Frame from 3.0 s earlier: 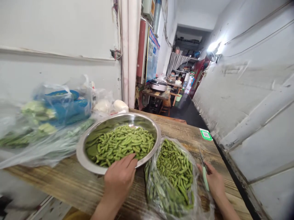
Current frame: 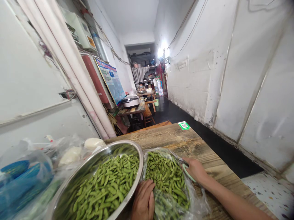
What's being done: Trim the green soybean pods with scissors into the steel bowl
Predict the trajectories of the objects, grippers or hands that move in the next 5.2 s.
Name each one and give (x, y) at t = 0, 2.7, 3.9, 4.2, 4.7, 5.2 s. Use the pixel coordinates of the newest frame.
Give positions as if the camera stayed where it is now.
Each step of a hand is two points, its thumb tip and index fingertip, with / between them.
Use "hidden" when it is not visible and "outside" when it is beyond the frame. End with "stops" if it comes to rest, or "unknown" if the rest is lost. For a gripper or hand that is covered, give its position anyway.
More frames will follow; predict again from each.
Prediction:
scissors with pale green handles: (182, 163) (170, 140) (170, 142) (168, 142) (182, 141) (188, 151)
clear plastic bag of soybean pods: (169, 182) (183, 187) stops
left hand: (151, 194)/(155, 185) (156, 157)/(158, 158) unknown
right hand: (183, 165)/(181, 164) (166, 144)/(166, 143) (168, 148)/(166, 143) (167, 146)/(165, 141) (183, 146)/(181, 139) (190, 158)/(187, 149)

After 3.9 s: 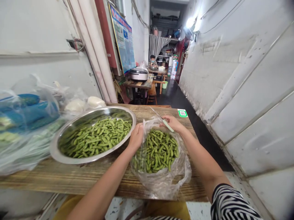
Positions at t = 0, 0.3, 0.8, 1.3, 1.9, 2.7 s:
scissors with pale green handles: (164, 121) (162, 121) (174, 124) (176, 133) (167, 159) (171, 169)
green soybean pod: hidden hidden hidden hidden (152, 152) (155, 158)
right hand: (159, 125)/(159, 121) (159, 124)/(159, 120) (174, 128)/(174, 122) (175, 138)/(176, 131) (164, 174)/(169, 157) (165, 177)/(169, 176)

